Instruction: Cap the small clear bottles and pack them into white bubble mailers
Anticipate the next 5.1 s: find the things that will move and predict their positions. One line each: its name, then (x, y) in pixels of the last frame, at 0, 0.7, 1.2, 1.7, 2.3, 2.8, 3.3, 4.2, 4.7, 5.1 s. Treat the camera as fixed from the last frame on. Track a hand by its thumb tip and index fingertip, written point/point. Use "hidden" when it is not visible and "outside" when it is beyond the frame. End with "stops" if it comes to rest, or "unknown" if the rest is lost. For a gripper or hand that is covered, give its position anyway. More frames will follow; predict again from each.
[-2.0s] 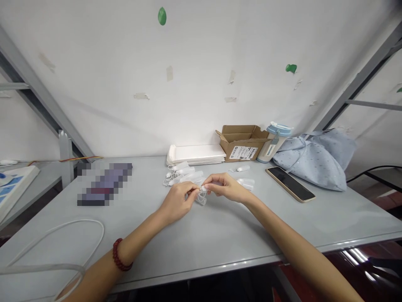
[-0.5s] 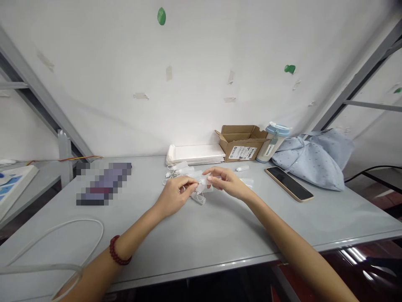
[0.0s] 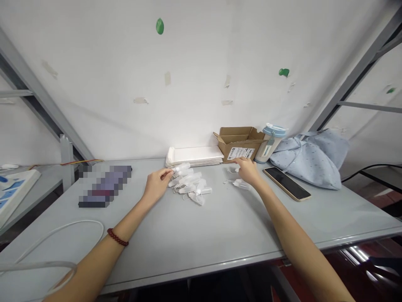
small clear bottle with white cap: (236, 169) (236, 168) (199, 176) (199, 180) (201, 181) (201, 183) (201, 187) (199, 184) (199, 184) (197, 179)
left hand: (174, 172)/(175, 172) (171, 173)/(172, 167) (189, 178)/(191, 175) (186, 178)/(192, 179) (192, 182)/(198, 183) (192, 183)/(198, 184) (193, 187)/(197, 191) (192, 188)/(194, 195) (194, 188)/(195, 195) (189, 178)/(190, 189)
right hand: (243, 169)/(232, 163) (238, 170)/(233, 167) (209, 181)/(204, 178) (206, 186)/(200, 183) (205, 188)/(200, 186) (205, 188)/(200, 186) (204, 189)/(197, 188) (201, 186)/(200, 185) (200, 186)/(199, 185) (203, 182)/(201, 180)

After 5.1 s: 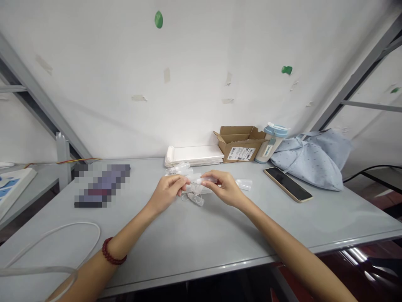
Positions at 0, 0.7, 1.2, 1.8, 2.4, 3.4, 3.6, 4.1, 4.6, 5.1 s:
small clear bottle with white cap: (195, 180) (197, 186) (185, 170) (182, 168) (183, 168) hidden hidden hidden hidden hidden
small clear bottle with white cap: (244, 186) (244, 186) (244, 186) (244, 186) (242, 187) (209, 196) (209, 194) (206, 189) stops
left hand: (188, 178)/(189, 189) (194, 187)/(191, 196) (179, 172)/(177, 179) (179, 174)/(179, 175) (177, 174)/(178, 174) (194, 185)/(196, 188) (195, 186)/(197, 189) (196, 188)/(199, 191) stops
right hand: (202, 182)/(200, 180) (200, 185)/(199, 183) (215, 171)/(213, 167) (242, 177)/(238, 176) (242, 182)/(239, 180) (210, 191)/(207, 188) (209, 188)/(208, 185) (208, 184)/(207, 185) stops

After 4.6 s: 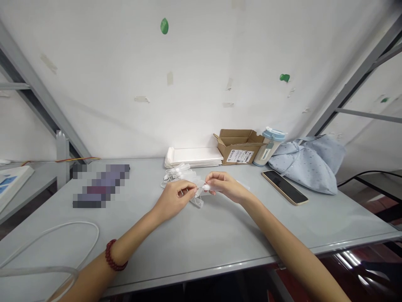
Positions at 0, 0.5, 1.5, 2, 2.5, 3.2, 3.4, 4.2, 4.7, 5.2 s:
small clear bottle with white cap: (209, 188) (209, 189) (208, 191) (208, 191) (201, 181) (200, 183) (200, 184) (204, 182) (199, 180) hidden
left hand: (196, 189)/(199, 193) (196, 189)/(199, 194) (197, 192)/(201, 198) (199, 193)/(200, 198) (191, 183)/(192, 186) (191, 184)/(190, 190) (191, 185)/(191, 191) (199, 193)/(198, 191) (190, 184)/(190, 189) (190, 191)/(184, 200)
right hand: (208, 183)/(208, 185) (207, 184)/(207, 187) (206, 187)/(206, 187) (206, 185)/(205, 187) (210, 181)/(205, 179) (207, 183)/(204, 182) (207, 183)/(204, 183) (213, 177)/(208, 178) (212, 178)/(215, 176) (227, 184)/(229, 176)

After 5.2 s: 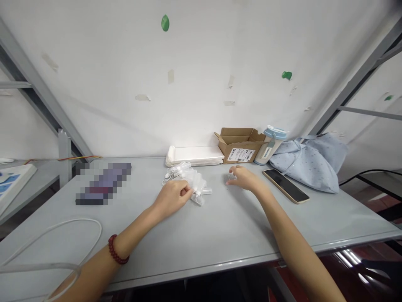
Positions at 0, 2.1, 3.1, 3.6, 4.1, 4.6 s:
small clear bottle with white cap: (237, 180) (237, 184) (196, 188) stops
left hand: (191, 190)/(186, 198) (194, 222)/(201, 217) (193, 181)/(194, 187) (194, 182)/(193, 190) stops
right hand: (228, 182)/(230, 175) (230, 180)/(230, 180) (199, 190)/(194, 188) (199, 191)/(195, 189) stops

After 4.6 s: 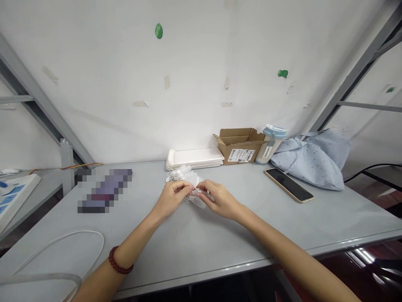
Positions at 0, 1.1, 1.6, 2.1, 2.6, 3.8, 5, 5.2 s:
small clear bottle with white cap: (197, 193) (196, 194) (197, 195) (195, 190) (195, 188) (197, 185) stops
left hand: (194, 186)/(193, 195) (195, 188)/(195, 196) (194, 193)/(194, 198) (187, 188)/(187, 193) (189, 186)/(187, 193) (191, 183)/(193, 186) stops
right hand: (200, 194)/(198, 192) (199, 195)/(196, 194) (198, 198)/(196, 196) (198, 197)/(197, 189) (200, 193)/(197, 186) (202, 190)/(199, 183) stops

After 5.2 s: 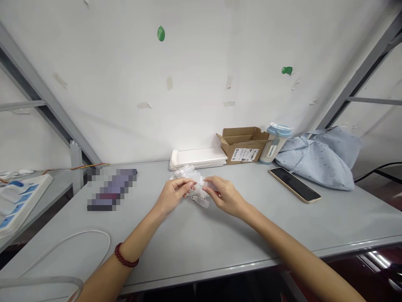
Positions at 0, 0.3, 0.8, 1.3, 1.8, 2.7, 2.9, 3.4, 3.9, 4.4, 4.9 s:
small clear bottle with white cap: (200, 185) (199, 186) (200, 188) (200, 190) (198, 191) (199, 191) (186, 176) (189, 174) hidden hidden hidden
left hand: (194, 183)/(197, 186) (195, 183)/(197, 185) (196, 187)/(198, 190) (196, 189)/(198, 195) (193, 187)/(197, 190) (196, 189)/(194, 197) (180, 176)/(179, 183) (177, 175)/(181, 175) (167, 169)/(172, 173) (168, 170)/(172, 173) (170, 170)/(171, 172)
right hand: (205, 189)/(203, 183) (205, 188)/(203, 183) (205, 190)/(202, 187) (204, 192)/(202, 189) (203, 192)/(201, 188) (203, 195)/(200, 192) (204, 192)/(200, 178) (218, 171)/(215, 169) (206, 159)/(205, 161) (212, 158)/(210, 161) (204, 174)/(204, 169)

